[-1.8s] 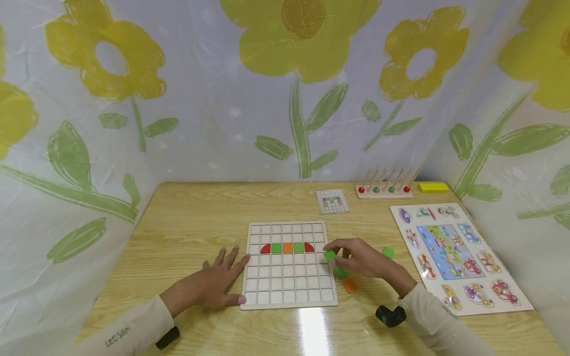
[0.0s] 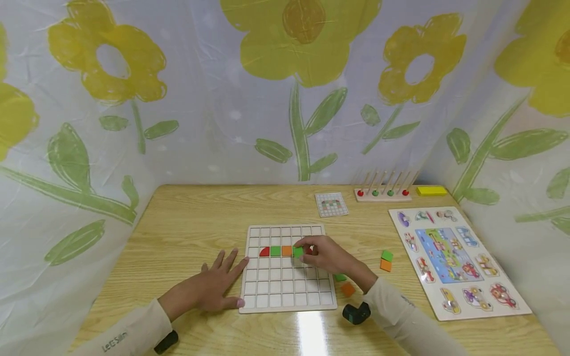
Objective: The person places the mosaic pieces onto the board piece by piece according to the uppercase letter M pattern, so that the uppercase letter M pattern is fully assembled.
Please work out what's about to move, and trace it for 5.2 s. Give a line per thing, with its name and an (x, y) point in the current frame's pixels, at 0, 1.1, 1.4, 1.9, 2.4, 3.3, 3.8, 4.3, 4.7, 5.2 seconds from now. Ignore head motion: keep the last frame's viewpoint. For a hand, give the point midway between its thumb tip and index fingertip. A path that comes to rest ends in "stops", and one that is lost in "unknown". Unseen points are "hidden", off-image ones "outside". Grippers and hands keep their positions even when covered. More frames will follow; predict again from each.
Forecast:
green square mosaic tile: (298, 253) (284, 256) (282, 257) (278, 258) (275, 259) (265, 261) stops
right hand: (289, 252) (277, 256) (274, 257) (270, 258) (267, 258) (258, 260) stops

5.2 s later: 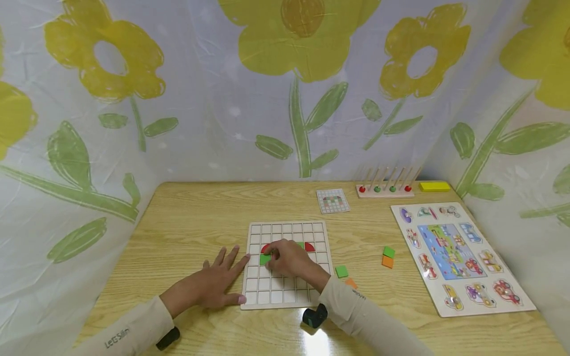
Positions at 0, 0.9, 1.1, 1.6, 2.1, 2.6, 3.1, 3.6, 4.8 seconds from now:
right hand: (259, 258) (287, 251) (298, 254) (322, 263) (339, 274) (340, 282) (340, 281) (340, 282) (341, 271)

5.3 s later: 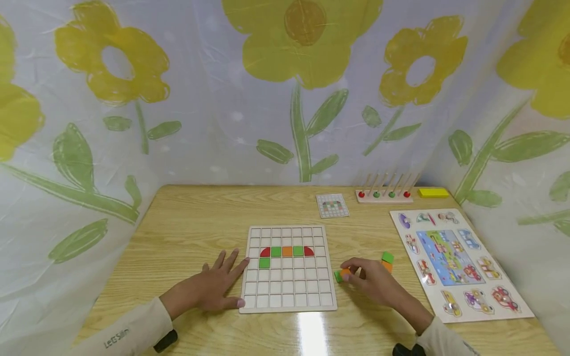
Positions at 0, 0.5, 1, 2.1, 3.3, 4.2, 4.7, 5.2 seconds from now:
orange square mosaic tile: (345, 273) (336, 271) (326, 268) (318, 268) (308, 265) (297, 265) (291, 267) (283, 269)
right hand: (333, 270) (324, 270) (316, 268) (309, 268) (298, 264) (289, 264) (284, 266) (276, 267)

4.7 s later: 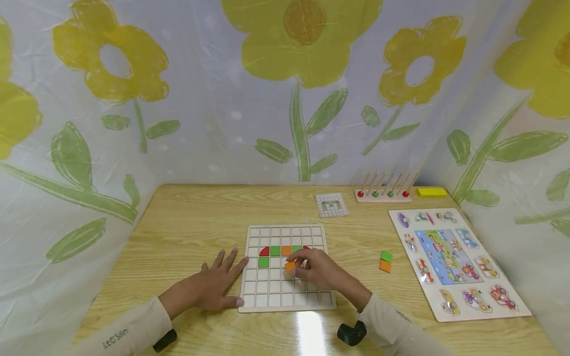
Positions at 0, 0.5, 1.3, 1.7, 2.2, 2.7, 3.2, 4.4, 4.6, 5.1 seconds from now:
orange square mosaic tile: (290, 266) (282, 269) (273, 267) (270, 268) (265, 272) stops
right hand: (283, 266) (275, 267) (267, 266) (263, 268) (258, 271) (256, 273) (258, 273) (290, 257) (297, 255) (317, 258)

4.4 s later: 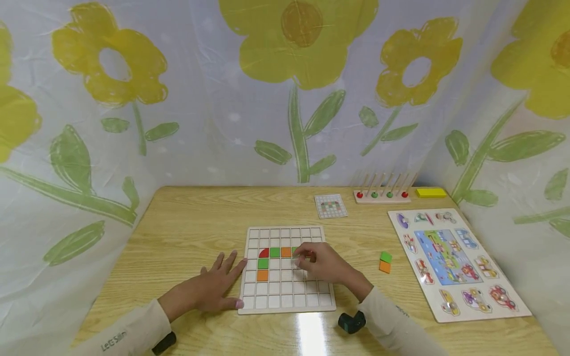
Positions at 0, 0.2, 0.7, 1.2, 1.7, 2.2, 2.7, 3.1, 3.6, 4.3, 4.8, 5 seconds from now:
green square mosaic tile: (339, 276) (339, 276) (339, 276) (339, 276) (339, 276) (340, 275) (340, 274) (339, 273) (336, 271) (331, 267) (328, 266) (327, 266)
right hand: (289, 258) (296, 257) (316, 259) (327, 269) (328, 275) (328, 275) (327, 276) (326, 274) (323, 274) (319, 269) stops

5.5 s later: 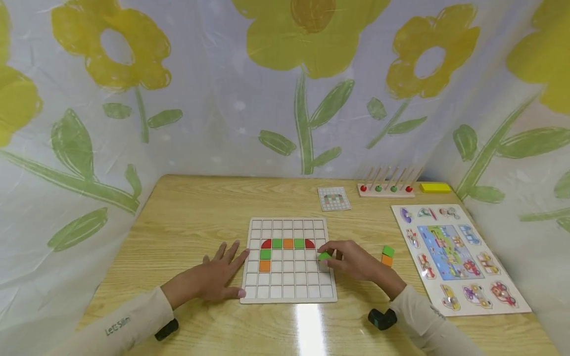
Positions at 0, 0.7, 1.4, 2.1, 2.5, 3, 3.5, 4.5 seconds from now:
green square mosaic tile: (323, 256) (311, 253) (300, 253) (294, 253) (291, 253) stops
right hand: (313, 257) (302, 251) (293, 251) (286, 251) (284, 252) stops

